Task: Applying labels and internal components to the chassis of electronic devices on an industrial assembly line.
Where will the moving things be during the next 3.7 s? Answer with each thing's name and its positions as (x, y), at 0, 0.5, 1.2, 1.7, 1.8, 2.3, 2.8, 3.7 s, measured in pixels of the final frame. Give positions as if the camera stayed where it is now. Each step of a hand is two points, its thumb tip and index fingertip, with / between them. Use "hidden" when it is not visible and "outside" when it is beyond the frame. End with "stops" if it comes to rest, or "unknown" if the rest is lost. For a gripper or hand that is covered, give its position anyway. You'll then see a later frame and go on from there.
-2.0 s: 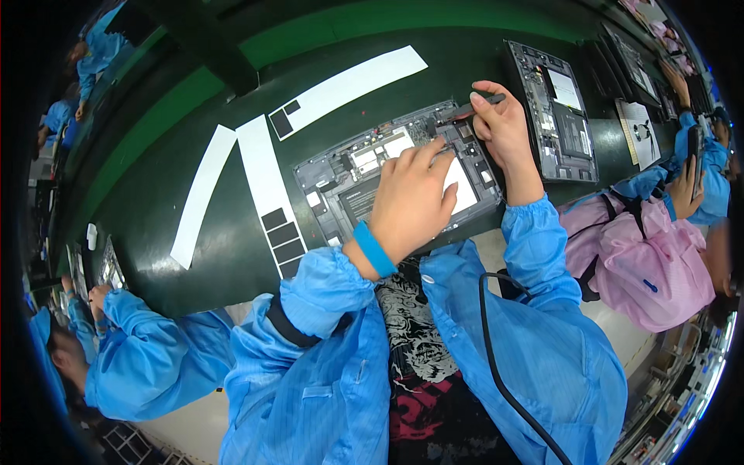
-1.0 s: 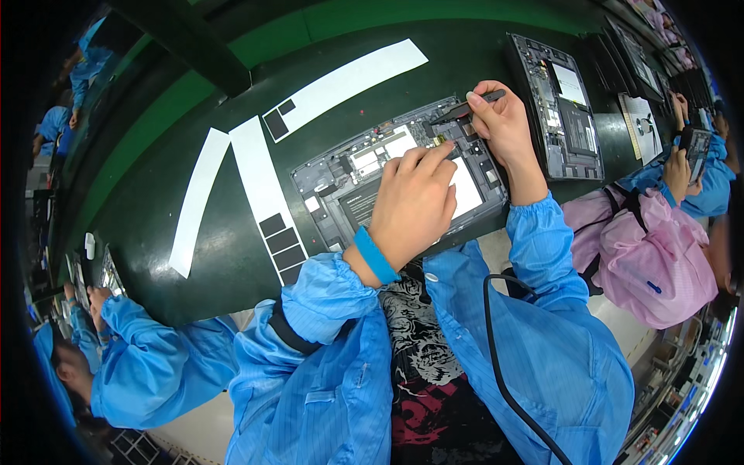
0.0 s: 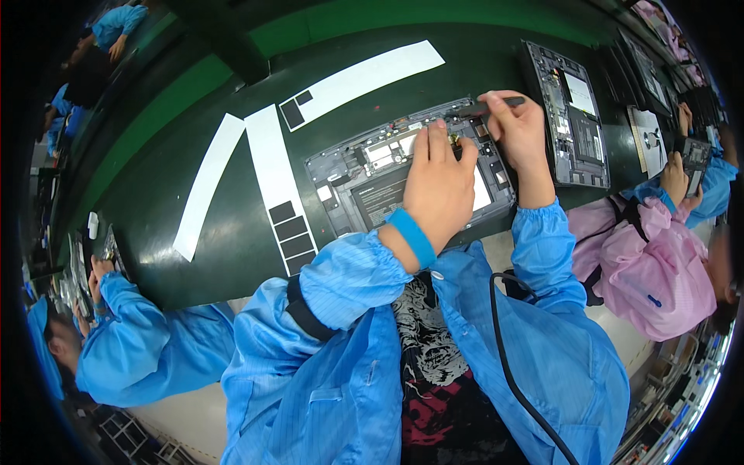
black tweezers: (488, 106) (437, 62) (342, 65) (349, 52) (345, 61) (342, 63) (353, 40) (449, 107)
small black adhesive patch: (303, 98) (303, 98) (303, 98) (303, 98) (303, 98) (303, 98) (334, 104) (399, 122)
left hand: (466, 174)/(462, 140) (347, 132)/(326, 107) (344, 131)/(322, 107) (346, 128)/(323, 101) (346, 129)/(324, 103) (346, 128)/(324, 103) (347, 127)/(325, 102) (389, 133)/(382, 139)
right hand: (493, 94)/(486, 96) (444, 46)/(431, 55) (332, 60)/(340, 66) (334, 53)/(335, 61) (338, 54)/(338, 63) (330, 62)/(328, 64) (343, 37)/(338, 40) (445, 100)/(436, 107)

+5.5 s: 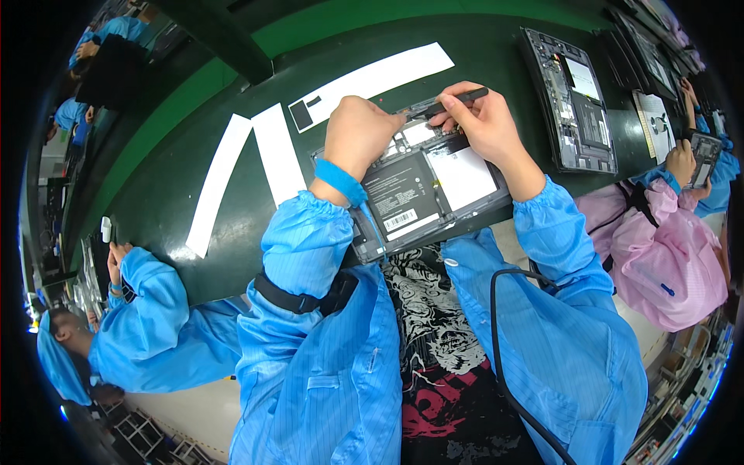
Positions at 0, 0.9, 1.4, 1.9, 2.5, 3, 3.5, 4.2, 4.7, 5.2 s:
black tweezers: (451, 103) (451, 100) (478, 92) (510, 81) hidden hidden hidden hidden hidden hidden
open tablet chassis: (418, 179) (418, 179) (418, 179) (409, 181) (313, 200) (198, 191) (191, 245) (191, 245) hidden hidden
open tablet chassis: (571, 101) (571, 101) (571, 101) (571, 101) (571, 101) (571, 101) (571, 101) (587, 94) (399, 156) (409, 162)
left hand: (403, 118)/(383, 130) (408, 114)/(385, 120) (423, 118)/(385, 127) (379, 232)/(329, 189) (256, 248)/(201, 223) (168, 227)/(150, 223) (533, 204)/(519, 152) (560, 121)/(537, 88) (295, 153)/(293, 124) (407, 234)/(331, 191)
right hand: (442, 98)/(438, 100) (446, 96)/(442, 98) (476, 79)/(466, 78) (505, 78)/(494, 68) (441, 154)/(439, 135) (231, 173)/(229, 160) (618, 131)/(620, 127) (616, 145)/(617, 144) (546, 129)/(539, 113) (513, 134)/(511, 132)

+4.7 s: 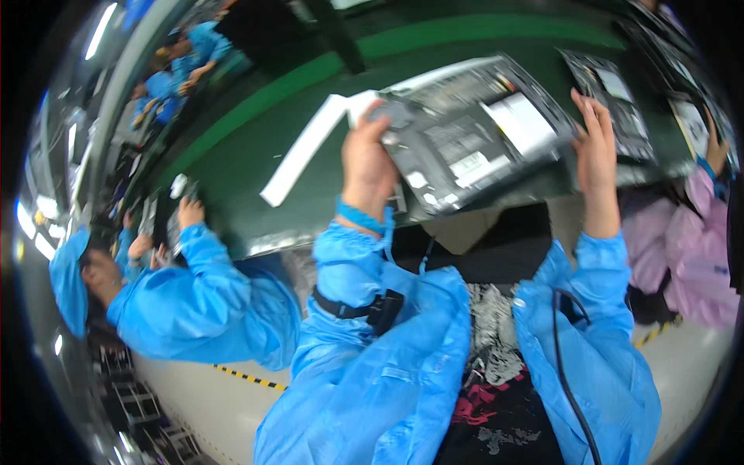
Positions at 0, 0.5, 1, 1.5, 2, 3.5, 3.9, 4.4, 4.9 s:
black tweezers: hidden hidden (582, 145) (438, 129) (401, 141) (491, 94) stops
open tablet chassis: (474, 131) (482, 140) (482, 143) (482, 143) (482, 143) (478, 147) (474, 143) (481, 141) (481, 141)
black adhesive patch: (376, 168) (376, 168) (376, 168) (376, 168) (376, 168) (458, 108) stops
left hand: (390, 117)/(390, 100) (478, 203)/(415, 154) (458, 213)/(429, 168) (382, 205)/(380, 185) (391, 197)/(382, 170) (427, 126)/(423, 105) (426, 128)/(422, 106) (440, 138)/(440, 108) (450, 151)/(446, 115)
right hand: (590, 111)/(584, 104) (570, 136)/(569, 134) (576, 139)/(577, 132) (427, 124)/(431, 131) (393, 138)/(397, 139) (479, 90)/(475, 97) (478, 91)/(475, 98) (475, 94)/(475, 99) (480, 90)/(478, 96)

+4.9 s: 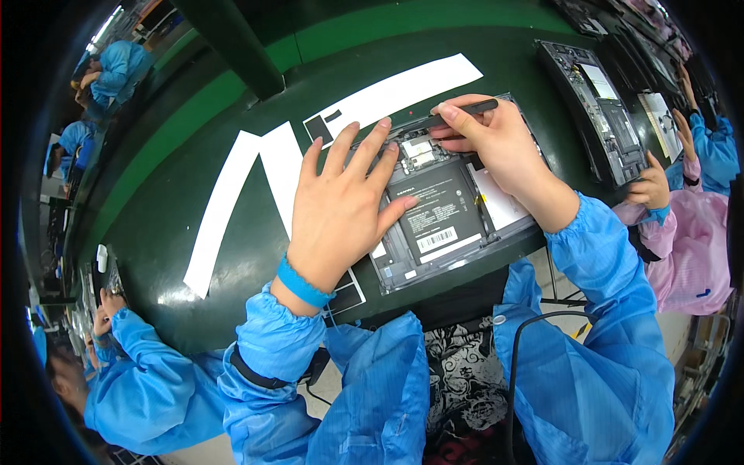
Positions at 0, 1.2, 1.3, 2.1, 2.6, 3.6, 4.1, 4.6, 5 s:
black tweezers: (460, 113) (330, 198) (330, 198) (541, 89) (524, 94) (526, 102) stops
open tablet chassis: (444, 192) (444, 192) (444, 192) (444, 192) (455, 179) stops
left hand: (404, 199)/(393, 149) (347, 270)/(287, 228) (347, 270)/(287, 228) (347, 261)/(325, 219) (515, 184)/(507, 141) (524, 217)/(523, 171) (523, 217)/(523, 171) unknown
right hand: (442, 109)/(435, 114) (317, 202)/(327, 196) (318, 201)/(326, 195) (537, 81)/(525, 80) (518, 79)/(507, 82) (524, 90)/(516, 95) stops

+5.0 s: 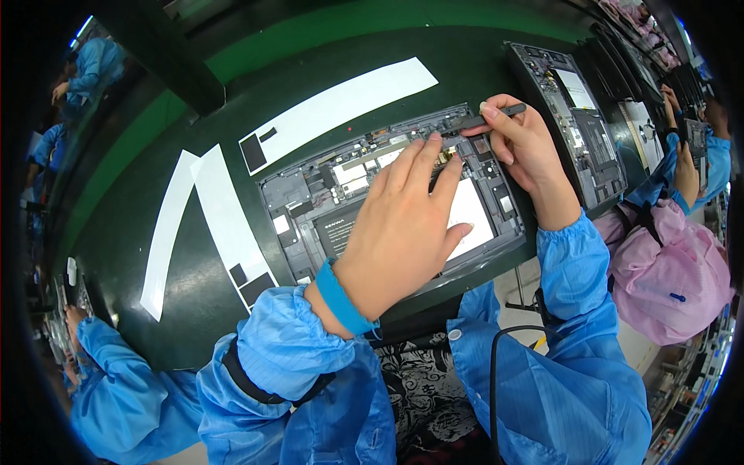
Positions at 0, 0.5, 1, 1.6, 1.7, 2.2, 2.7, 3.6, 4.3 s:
black tweezers: (491, 117) (501, 108) (449, 69) (312, 90) (309, 93) (347, 39) (445, 97) (438, 116) (433, 117)
narrow black adhesive strip: (267, 135) (267, 135) (267, 135) (267, 135) (267, 135) (282, 75) (364, 134) (386, 135) (383, 137)
left hand: (463, 227)/(459, 163) (463, 214)/(454, 153) (344, 203)/(329, 145) (299, 180)/(283, 149) (299, 181)/(284, 149) (300, 178)/(285, 149) (334, 137)/(320, 137) (372, 137)/(351, 154) (373, 139)/(349, 152)
right hand: (485, 105)/(480, 109) (497, 95)/(489, 98) (448, 51)/(435, 61) (297, 82)/(308, 88) (296, 86)/(306, 91) (332, 33)/(323, 37) (440, 83)/(421, 82) (426, 107)/(415, 112) (423, 113)/(417, 117)

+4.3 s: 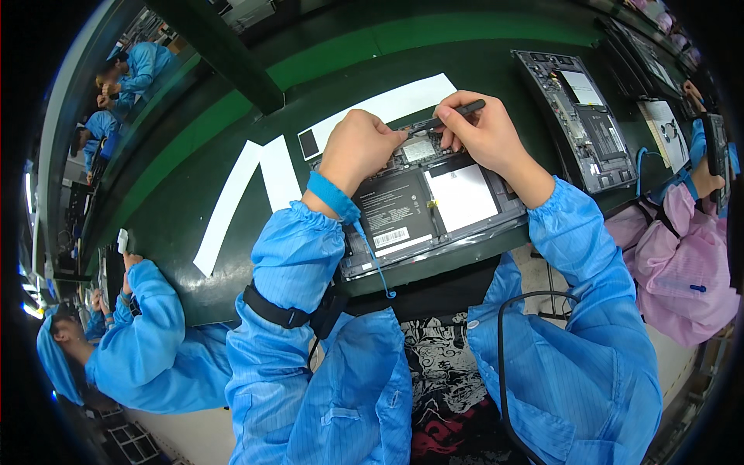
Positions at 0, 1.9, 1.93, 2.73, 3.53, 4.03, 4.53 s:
black tweezers: (449, 116) (565, 152) (563, 159) hidden hidden hidden hidden
open tablet chassis: (423, 201) (423, 201) (423, 201) (179, 207) (192, 256) (192, 256) hidden
open tablet chassis: (578, 120) (578, 120) (578, 120) (578, 120) (578, 120) (578, 113) (413, 162)
left hand: (404, 135)/(386, 146) (294, 251)/(295, 235) (311, 255)/(304, 232) (151, 252)/(133, 247) (504, 139)/(502, 130) (586, 172)/(546, 129) (323, 137)/(315, 112)
right hand: (440, 112)/(437, 117) (556, 131)/(537, 120) (552, 141)/(536, 128) (232, 191)/(221, 175) (639, 103)/(634, 93) (629, 142)/(625, 133) (504, 201)/(513, 182)

